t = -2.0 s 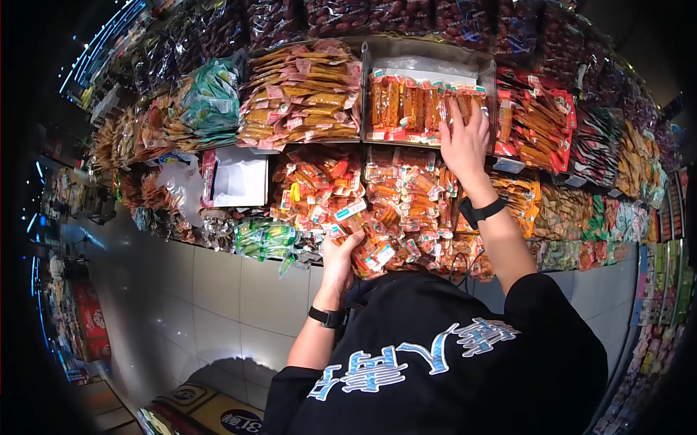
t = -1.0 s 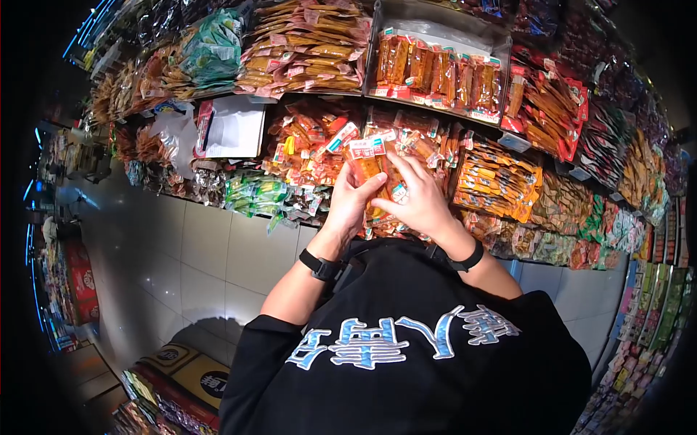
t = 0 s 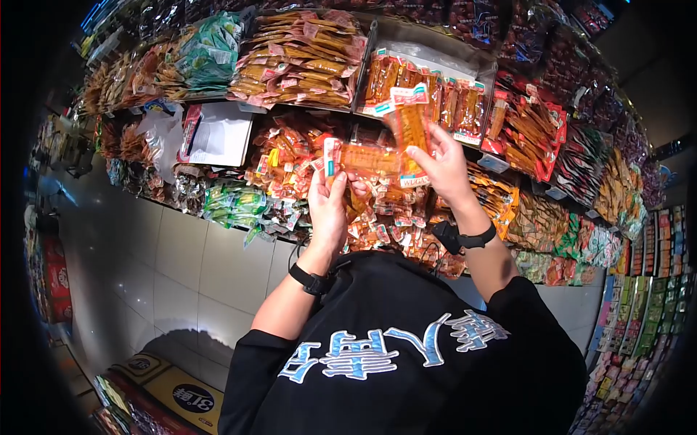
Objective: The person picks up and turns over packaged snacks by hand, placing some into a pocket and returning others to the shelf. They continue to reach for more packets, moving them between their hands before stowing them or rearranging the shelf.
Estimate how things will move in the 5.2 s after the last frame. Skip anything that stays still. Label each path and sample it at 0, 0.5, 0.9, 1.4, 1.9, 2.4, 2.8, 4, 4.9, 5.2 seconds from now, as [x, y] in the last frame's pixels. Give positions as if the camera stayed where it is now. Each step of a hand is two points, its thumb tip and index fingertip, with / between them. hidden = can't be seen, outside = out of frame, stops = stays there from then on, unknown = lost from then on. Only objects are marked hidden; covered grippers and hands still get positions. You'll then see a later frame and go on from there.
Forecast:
orange snack packet with white ends: [412, 130] [395, 163] [479, 108] [470, 105] [463, 108] stops
orange snack packet with teal label: [370, 160] [351, 182] [352, 192] [358, 198] [367, 185] [439, 82] [427, 88] stops
orange snack packet with teal label: hidden hidden hidden hidden hidden [348, 196] [346, 196] [345, 208] [388, 81] [387, 85]
left hand: [341, 173]/[341, 168] [346, 172]/[348, 167] [346, 180]/[351, 177] [354, 190]/[357, 182] [366, 194]/[356, 169] [356, 194]/[357, 179] [347, 194]/[348, 183] [329, 193]/[338, 181] [243, 196]/[256, 190] [234, 195]/[244, 194]
right hand: [409, 148]/[412, 122] [391, 176]/[394, 153] [466, 114]/[483, 98] [459, 107]/[467, 90] [380, 208]/[379, 174] [423, 104]/[441, 80] [416, 113]/[426, 92] [352, 232]/[344, 199] [359, 90]/[368, 91] [303, 130]/[302, 117]

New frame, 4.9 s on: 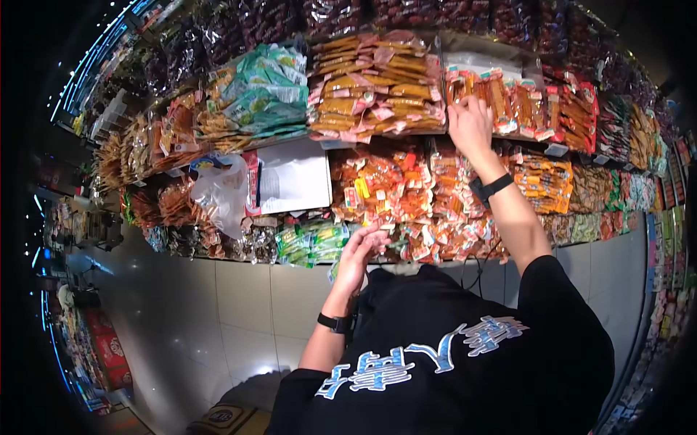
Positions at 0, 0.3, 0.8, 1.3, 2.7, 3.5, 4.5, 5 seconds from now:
yellow-orange snack packet: hidden hidden hidden hidden [457, 204] [347, 227] [336, 219] [397, 209]
bunch of yellow-orange snack packets: hidden hidden hidden hidden hidden hidden [395, 178] [426, 204]
left hand: [370, 238]/[377, 228] [350, 238]/[358, 234] [326, 241]/[333, 236] [330, 242]/[337, 237] [457, 208]/[463, 200] [355, 225]/[356, 222] [342, 220]/[343, 210] [409, 210]/[406, 198]
right hand: [451, 110]/[456, 109] [419, 159]/[416, 147] [394, 157]/[407, 153] [398, 160]/[405, 152] [481, 210]/[473, 206] [387, 190]/[392, 184] [390, 189]/[388, 173] [420, 209]/[421, 196]

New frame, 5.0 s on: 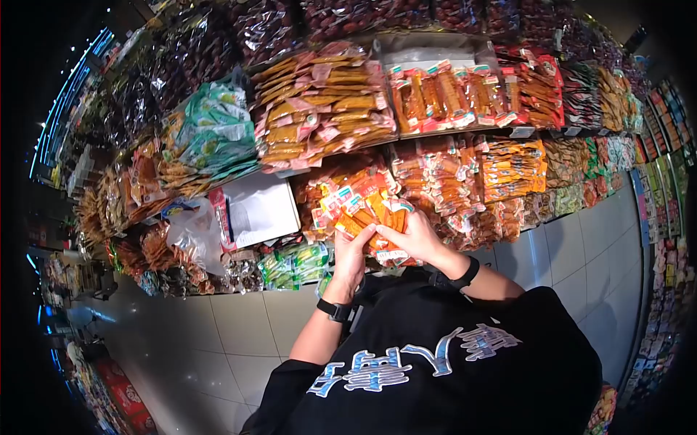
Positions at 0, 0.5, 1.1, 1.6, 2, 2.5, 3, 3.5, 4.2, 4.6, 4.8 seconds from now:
yellow-orange snack packet: [359, 227] [406, 228] [426, 229] [424, 230] [419, 232] [418, 233] [421, 221] [419, 208] stops
bunch of yellow-orange snack packets: [388, 217] [506, 96] [490, 84] [491, 89] [497, 92] [502, 100] stops
orange snack packet with red-white ends: [370, 215] [389, 219] [402, 219] [398, 219] [395, 219] [397, 218] [402, 205] [436, 133] [463, 78] stops
left hand: [371, 227]/[367, 215] [408, 220]/[399, 212] [434, 223]/[425, 215] [430, 222]/[424, 216] [426, 224]/[419, 217] [424, 225]/[417, 217] [430, 215]/[421, 205] [435, 214]/[433, 208] [427, 218]/[429, 212] stops
right hand: [380, 227]/[381, 212] [484, 103]/[492, 89] [471, 90]/[484, 70] [479, 123]/[482, 103] [495, 106]/[502, 90] [441, 116]/[445, 98] [452, 208]/[445, 181] [475, 159]/[479, 142] [481, 105]/[485, 86] [483, 106]/[489, 92] [481, 109]/[490, 94]

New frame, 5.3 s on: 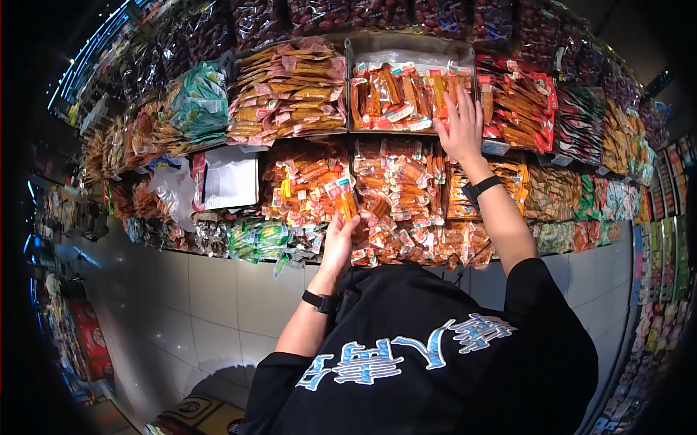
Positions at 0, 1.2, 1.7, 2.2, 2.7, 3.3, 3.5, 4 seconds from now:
red-ended snack stick packet: [487, 105] [487, 105] [487, 105] [487, 105] [486, 105] [440, 94] [440, 92] [447, 121]
yellow-orange snack packet: [346, 206] [374, 86] [375, 87] [384, 87] stops
left hand: [356, 218]/[361, 213] [359, 207]/[361, 190] [348, 207]/[355, 195] [351, 219]/[361, 211] [361, 237]/[372, 234] [342, 247]/[352, 244] [342, 251]/[353, 248] [332, 261]/[343, 259]
right hand: [436, 117]/[448, 92] [359, 112]/[370, 86] [353, 112]/[364, 89] [397, 136]/[400, 113] [487, 114]/[494, 116] [410, 115]/[431, 97] [413, 113]/[433, 94] [442, 145]/[455, 124]

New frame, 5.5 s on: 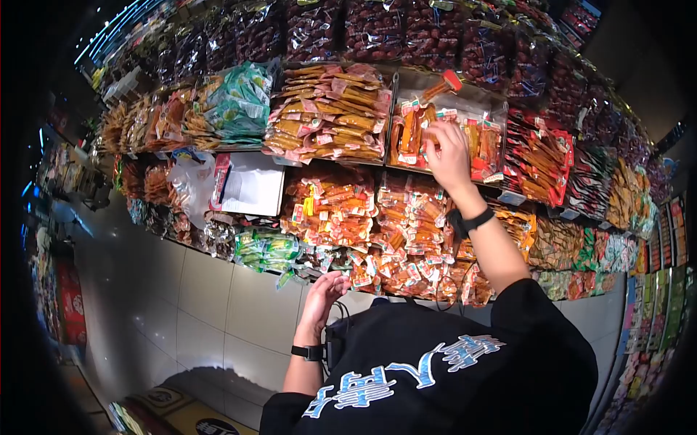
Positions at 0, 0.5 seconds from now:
left hand: [330, 277]/[339, 274] [352, 272]/[360, 269]
right hand: [431, 141]/[431, 133] [453, 220]/[453, 213]

